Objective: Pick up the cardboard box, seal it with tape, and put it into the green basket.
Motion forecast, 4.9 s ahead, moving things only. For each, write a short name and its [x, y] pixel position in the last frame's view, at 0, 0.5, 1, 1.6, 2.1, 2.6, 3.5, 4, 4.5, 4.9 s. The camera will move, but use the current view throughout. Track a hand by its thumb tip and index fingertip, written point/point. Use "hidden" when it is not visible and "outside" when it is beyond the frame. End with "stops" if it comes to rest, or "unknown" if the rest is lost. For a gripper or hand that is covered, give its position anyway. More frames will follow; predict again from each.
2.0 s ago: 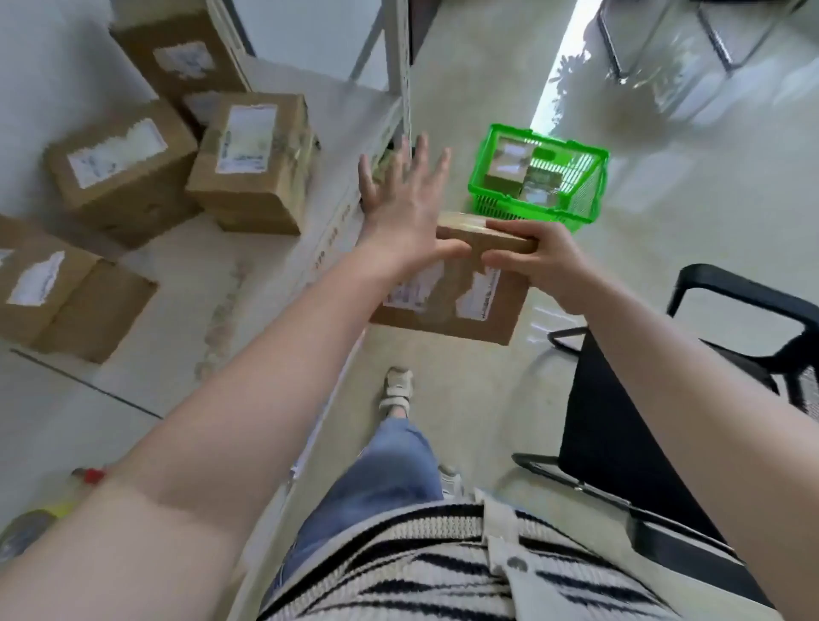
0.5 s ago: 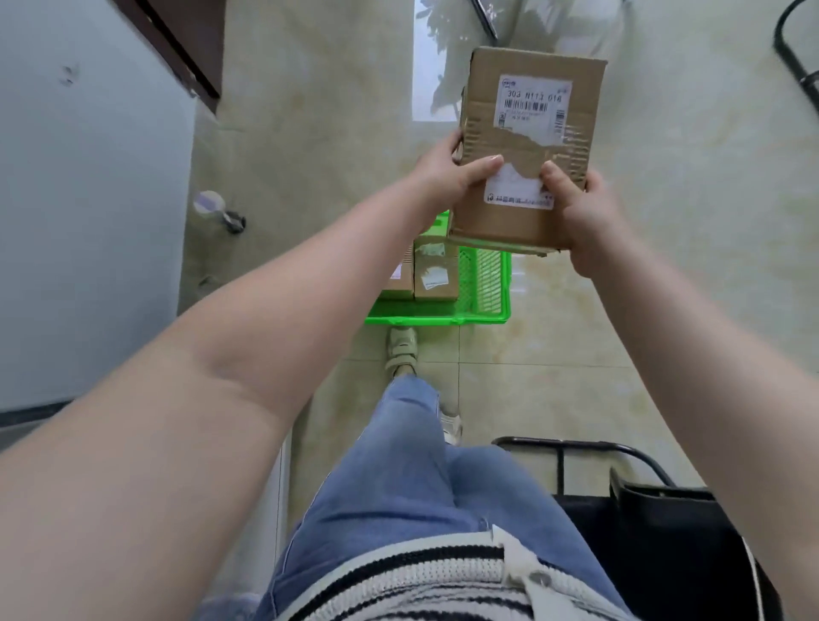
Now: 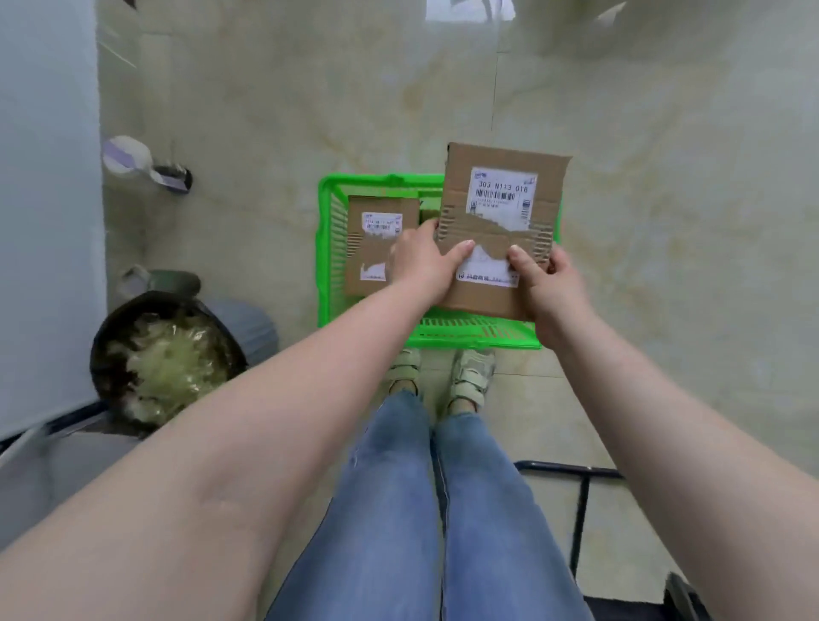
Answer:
cardboard box with torn white shipping label: [499, 230] [451, 240] [452, 239] [451, 242] [455, 244] [455, 244] hidden hidden hidden hidden
left hand: [471, 240]/[437, 222] [435, 249]/[375, 232] [438, 244]/[375, 231] [439, 242]/[373, 232] [420, 222]/[396, 224] [126, 527]/[130, 532] unknown
right hand: [509, 253]/[519, 241] [461, 256]/[468, 245] [463, 253]/[471, 247] [462, 257]/[478, 248] [446, 223]/[450, 229] [194, 482]/[203, 494] unknown

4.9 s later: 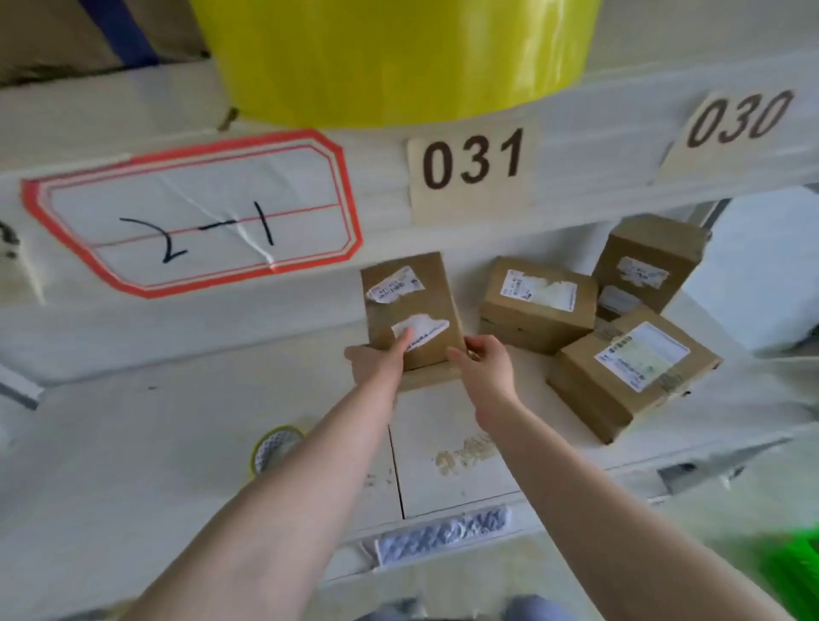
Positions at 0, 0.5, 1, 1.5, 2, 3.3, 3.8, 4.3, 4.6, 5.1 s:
cardboard box with two label scraps and a small hole: [412, 318] [428, 364] [336, 413] [142, 457] [157, 473] [186, 477] stops
yellow tape roll: [278, 453] [278, 453] [281, 454] [283, 455] [286, 456] [182, 454] [182, 455] [187, 444] [185, 440] [178, 443]
left hand: [412, 323]/[370, 352] [380, 389]/[376, 397] [290, 432]/[329, 430] [117, 440]/[156, 456] [138, 463]/[154, 476] [126, 466]/[119, 461] [129, 456]/[116, 462] [130, 463]/[126, 454] [140, 452]/[125, 455] [131, 459]/[129, 465]
right hand: [450, 346]/[460, 341] [467, 379]/[446, 383] [384, 414]/[397, 380] [165, 450]/[195, 412] [250, 458]/[257, 455] [168, 465]/[158, 468] [143, 459]/[160, 460] [147, 449]/[162, 450] [148, 446]/[158, 444] [143, 452]/[151, 450]

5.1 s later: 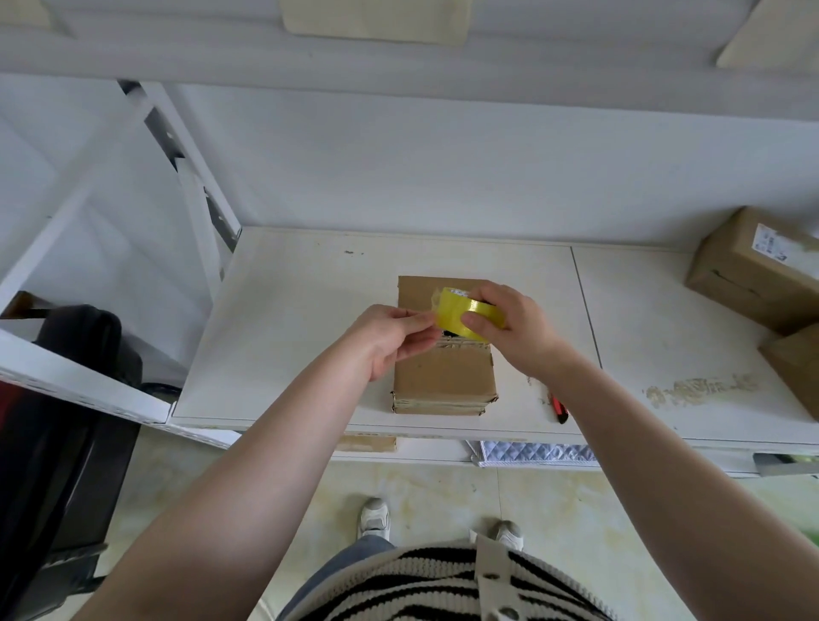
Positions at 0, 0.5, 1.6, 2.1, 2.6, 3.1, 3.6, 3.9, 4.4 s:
yellow tape roll: [467, 314] [468, 307] [461, 310] [502, 322] [493, 324] [493, 325] [521, 331] [519, 346] [517, 350]
left hand: [434, 317]/[435, 323] [423, 285]/[432, 294] [432, 292]/[427, 299] [388, 306]/[383, 314] [390, 322]/[390, 328] [387, 314]/[389, 338] [401, 316]/[393, 339] [403, 316]/[394, 342] [403, 320]/[391, 349]
right hand: [466, 314]/[470, 314] [462, 308]/[470, 305] [453, 307]/[462, 309] [458, 295]/[496, 305] [452, 303]/[484, 307] [454, 302]/[486, 305] [481, 306]/[515, 318] [481, 324]/[513, 337] [480, 326]/[509, 341]

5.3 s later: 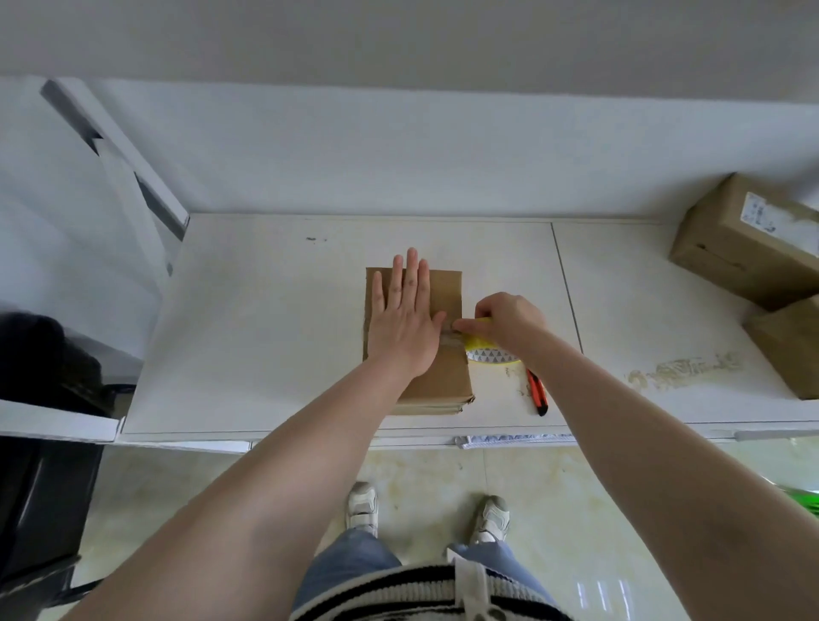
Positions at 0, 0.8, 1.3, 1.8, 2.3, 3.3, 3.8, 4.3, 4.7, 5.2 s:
cardboard box with two label scraps and a small hole: [417, 339] [416, 337] [414, 337] [416, 338] [411, 338] [384, 331] stops
yellow tape roll: [491, 343] [491, 341] [504, 349] [503, 350] [497, 350] [452, 306] [457, 321] [463, 325] [461, 323] [465, 336]
left hand: [440, 303]/[416, 256] [439, 296]/[421, 253] [470, 325]/[421, 266] [474, 327]/[416, 267] [471, 324]/[406, 258] [373, 302]/[370, 290] [360, 302]/[371, 293] [389, 305]/[367, 292] [404, 301]/[334, 258] [413, 296]/[373, 256]
right hand: [452, 319]/[482, 333] [453, 316]/[482, 331] [477, 324]/[505, 341] [477, 323]/[501, 343] [478, 322]/[503, 347] [393, 286]/[430, 281] [411, 300]/[451, 306] [415, 303]/[452, 313] [431, 302]/[458, 317] [429, 314]/[468, 327]

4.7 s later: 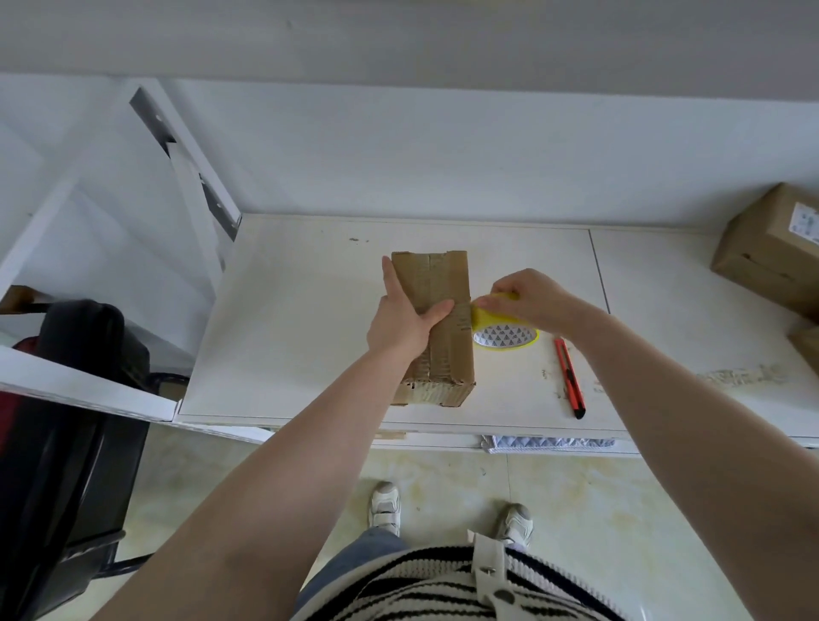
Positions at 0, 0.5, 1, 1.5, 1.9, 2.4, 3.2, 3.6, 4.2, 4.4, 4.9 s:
cardboard box with two label scraps and a small hole: [431, 328] [433, 328] [427, 327] [438, 329] [429, 332] [429, 332] [432, 332] [429, 332] [396, 325] [403, 325] [425, 330]
yellow tape roll: [504, 323] [507, 336] [514, 332] [472, 312] [470, 311] [484, 312] [519, 336] [517, 337] [462, 313] [470, 309] [473, 312]
left hand: [449, 299]/[383, 257] [459, 295]/[421, 256] [471, 313]/[414, 260] [429, 285]/[391, 285] [399, 296]/[395, 297] [402, 298]/[401, 308] [447, 295]/[414, 249] [451, 303]/[416, 264] [427, 296]/[370, 258] [424, 298]/[376, 257] [422, 301]/[416, 285]
right hand: [475, 301]/[502, 317] [472, 314]/[511, 327] [494, 303]/[514, 320] [423, 283]/[451, 289] [420, 289]/[453, 293] [430, 290]/[480, 293] [476, 314]/[510, 328] [474, 314]/[511, 328] [431, 280]/[453, 299] [439, 276]/[459, 291] [432, 276]/[464, 293]

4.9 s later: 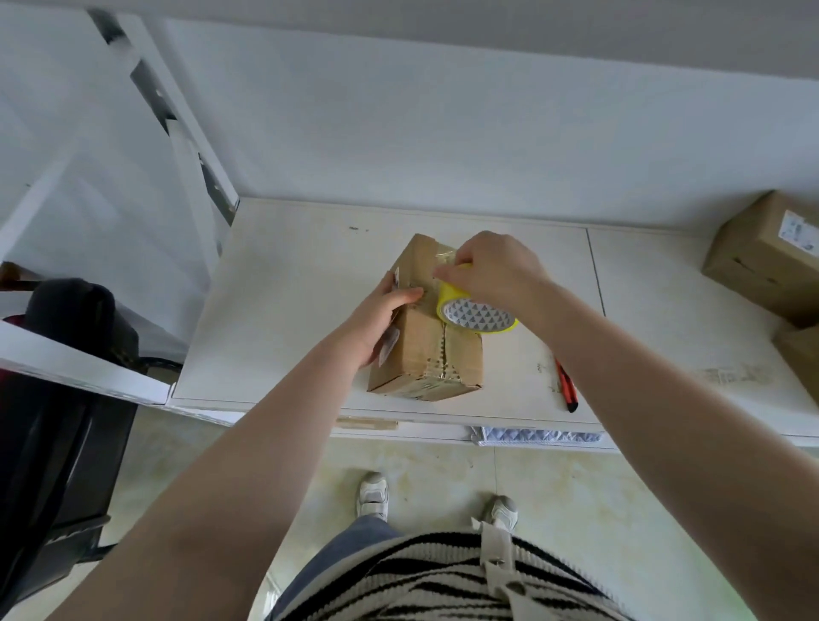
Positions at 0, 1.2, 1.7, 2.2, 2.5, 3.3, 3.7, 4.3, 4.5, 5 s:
cardboard box with two label scraps and a small hole: [426, 320] [415, 322] [456, 320] [441, 326] [428, 333] stops
yellow tape roll: [476, 303] [483, 334] [510, 299] [489, 308] [527, 324] [508, 345] [505, 345] [515, 346] [513, 347] [508, 344]
red utility knife: [566, 385] [566, 385] [566, 385] [566, 385] [566, 385] [566, 385] [566, 385] [566, 385] [566, 385] [571, 357]
left hand: [424, 291]/[419, 275] [428, 290]/[379, 246] [446, 287]/[397, 262] [436, 295]/[400, 283] [395, 312]/[398, 315] [430, 290]/[403, 241] [474, 312]/[446, 259] [483, 321]/[450, 262] stops
right hand: [436, 267]/[468, 284] [449, 303]/[477, 321] [488, 270]/[499, 285] [437, 281]/[475, 297] [484, 301]/[521, 310] [479, 318]/[498, 335] [491, 325]/[506, 343] [489, 328]/[512, 342] [489, 330]/[511, 341] [565, 355]/[576, 355]

